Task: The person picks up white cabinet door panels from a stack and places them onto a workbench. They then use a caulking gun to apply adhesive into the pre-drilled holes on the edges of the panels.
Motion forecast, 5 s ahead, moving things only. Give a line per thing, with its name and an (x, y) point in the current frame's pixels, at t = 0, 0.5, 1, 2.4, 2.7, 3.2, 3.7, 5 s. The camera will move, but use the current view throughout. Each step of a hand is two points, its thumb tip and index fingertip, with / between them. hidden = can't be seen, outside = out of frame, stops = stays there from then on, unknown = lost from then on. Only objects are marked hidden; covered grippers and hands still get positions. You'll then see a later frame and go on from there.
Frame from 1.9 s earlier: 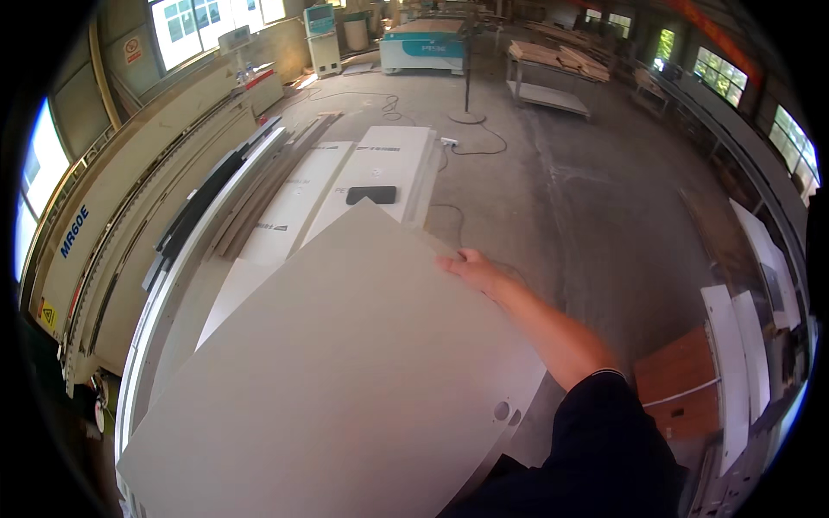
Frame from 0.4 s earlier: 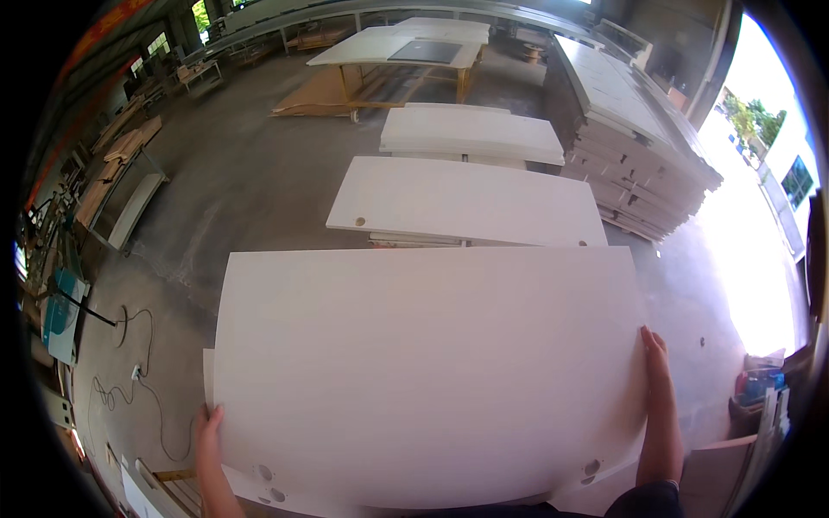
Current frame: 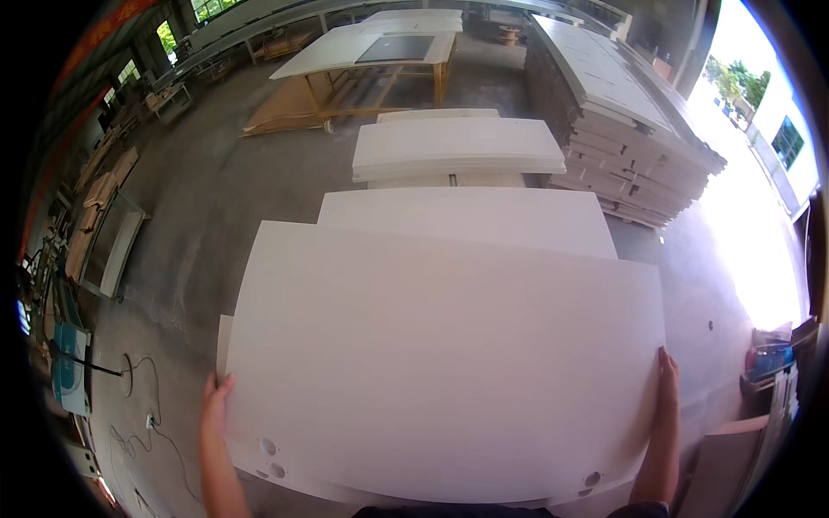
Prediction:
bunch of white cabinet door panels: (447, 366) (404, 301) (348, 254) (431, 189) (449, 196) (442, 205) stops
left hand: (230, 378)/(227, 369) (211, 271)/(211, 268) (214, 187)/(218, 184) (398, 80)/(402, 85) (426, 90)/(429, 95) (425, 95)/(428, 98) (434, 91)/(445, 81) (285, 400)/(305, 402)
right hand: (665, 346)/(653, 354) (626, 329)/(615, 337) (540, 379)/(530, 383) (442, 329)/(434, 330) (451, 325)/(445, 327) (440, 336)/(436, 342) (397, 347)/(399, 360) (231, 397)/(231, 393)

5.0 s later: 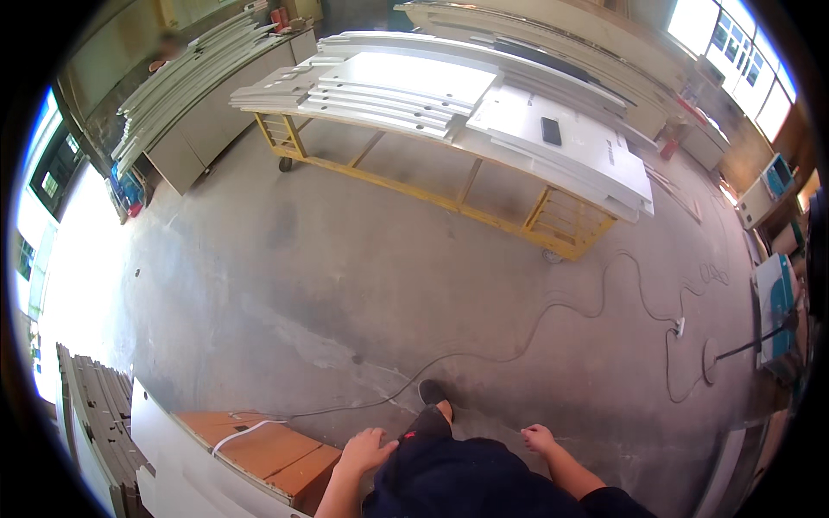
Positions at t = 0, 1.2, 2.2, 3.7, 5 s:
left hand: (397, 443)/(384, 434) (296, 169)/(283, 175) (302, 137)/(300, 124) (305, 136)/(301, 127) (325, 80)/(319, 87)
right hand: (521, 427)/(523, 429) (453, 177)/(476, 160) (456, 187)/(473, 170) (456, 183)/(477, 178) (458, 77)/(464, 83)

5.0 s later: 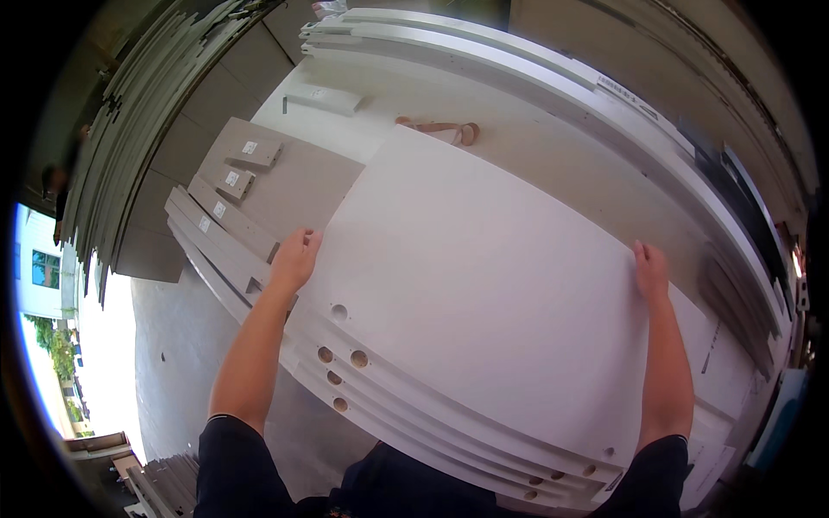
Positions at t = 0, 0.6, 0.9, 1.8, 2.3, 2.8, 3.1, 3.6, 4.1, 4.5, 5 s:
white cabinet door panel with hinge holes: (479, 285) (516, 298) (517, 297) (501, 293) (431, 399) (306, 473) outside outside outside outside outside
left hand: (315, 237)/(308, 241) (338, 211)/(329, 229) (334, 211)/(326, 229) (316, 205)/(317, 225) (245, 377)/(259, 387) outside/(264, 515) outside outside outside outside unknown
right hand: (636, 247)/(639, 254) (683, 351)/(680, 362) (684, 349)/(680, 363) (717, 352)/(704, 362) (715, 360)/(714, 360) (593, 245)/(597, 215) (208, 357)/(211, 325) (180, 486)/(184, 480) outside outside outside

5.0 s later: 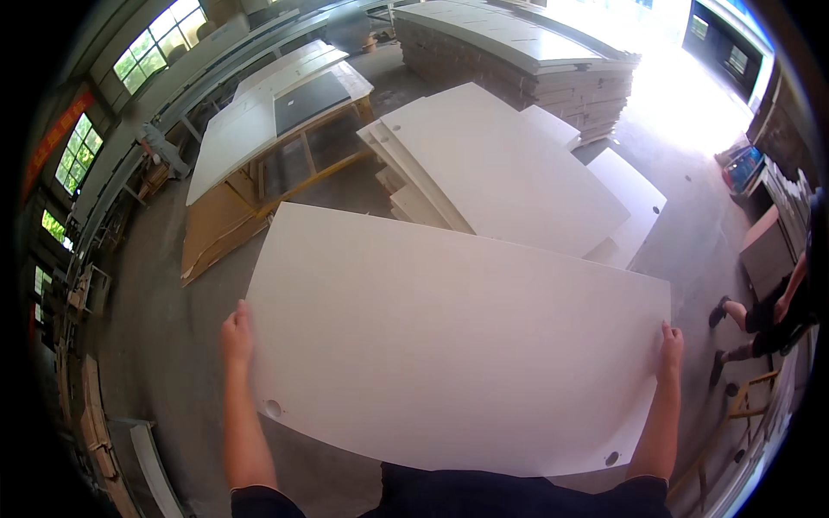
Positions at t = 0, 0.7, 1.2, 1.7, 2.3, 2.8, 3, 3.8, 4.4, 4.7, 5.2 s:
white cabinet door panel with hinge holes: (460, 350) (471, 229) (485, 189) (513, 185) (513, 185) (513, 185) (513, 185) (513, 185) hidden hidden hidden
left hand: (243, 303)/(250, 319) (376, 127)/(368, 138) (401, 109)/(393, 116) (413, 146)/(413, 139) (440, 342)/(447, 339) (481, 448)/(483, 434) (528, 480)/(532, 466) (638, 457)/(633, 441) (740, 440)/(753, 429) stops
right hand: (667, 319)/(663, 331) (639, 347)/(632, 362) (625, 289)/(632, 305) (547, 330)/(564, 333) (407, 458)/(408, 461) (442, 517)/(441, 517) outside outside outside outside outside

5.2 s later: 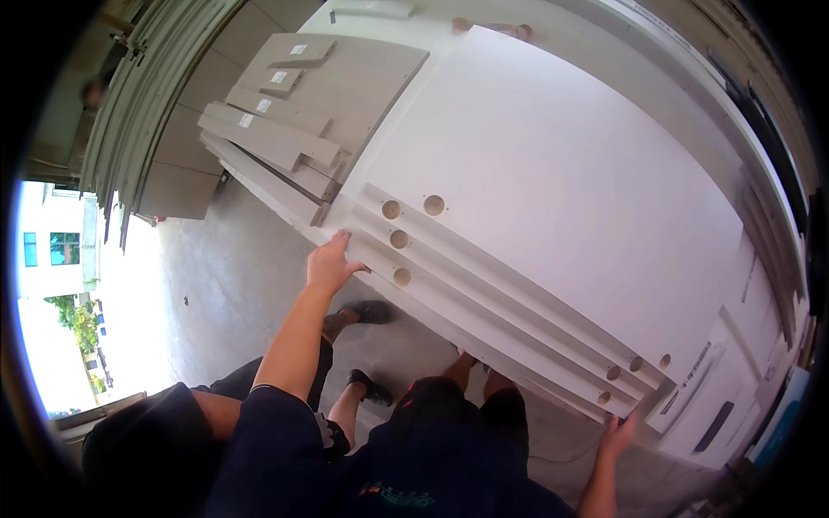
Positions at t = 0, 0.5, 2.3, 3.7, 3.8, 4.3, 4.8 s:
staggered stack of white door panels: (544, 220) (544, 220) (544, 220) (552, 203) (551, 200) (554, 208) (542, 208)
left hand: (367, 266)/(345, 237) (373, 253)/(351, 241) (471, 319)/(445, 311) (476, 320)/(433, 322) (478, 319)/(442, 321) (479, 317)/(456, 326) (480, 321)/(457, 328)
right hand: (612, 419)/(633, 408) (613, 411)/(636, 400) (688, 253)/(689, 249) (645, 140)/(646, 144) (649, 148)/(645, 149) (649, 148)/(645, 149) (649, 160)/(642, 158)

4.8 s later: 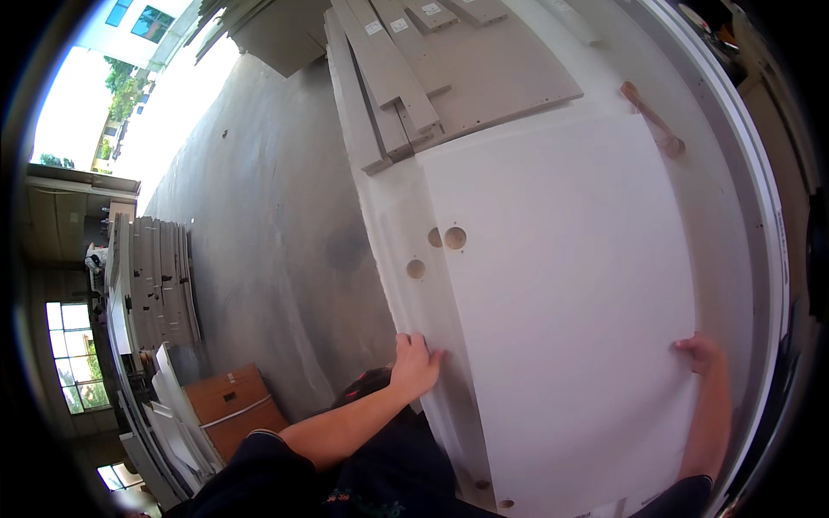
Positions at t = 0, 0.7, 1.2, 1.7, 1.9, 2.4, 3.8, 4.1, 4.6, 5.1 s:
staggered stack of white door panels: (563, 311) (540, 332) (553, 328) (575, 364) (585, 358) (581, 368) (555, 326) (559, 325) (557, 314) (550, 325)
left hand: (440, 354)/(419, 343) (436, 361)/(417, 336) (413, 206)/(411, 141) (407, 191)/(440, 139) (415, 183)/(439, 130) (418, 167)/(429, 116) (429, 207)/(408, 166) (434, 208)/(411, 167) (447, 210)/(422, 171) (445, 213)/(419, 172)
right hand: (676, 345)/(673, 336) (670, 353)/(681, 342) (505, 501)/outside (471, 497)/(516, 516) (487, 496)/(532, 510) (505, 489)/(545, 512) (497, 488)/(506, 496) (504, 488)/(509, 497) (511, 490)/(518, 497) (515, 490)/(519, 498)

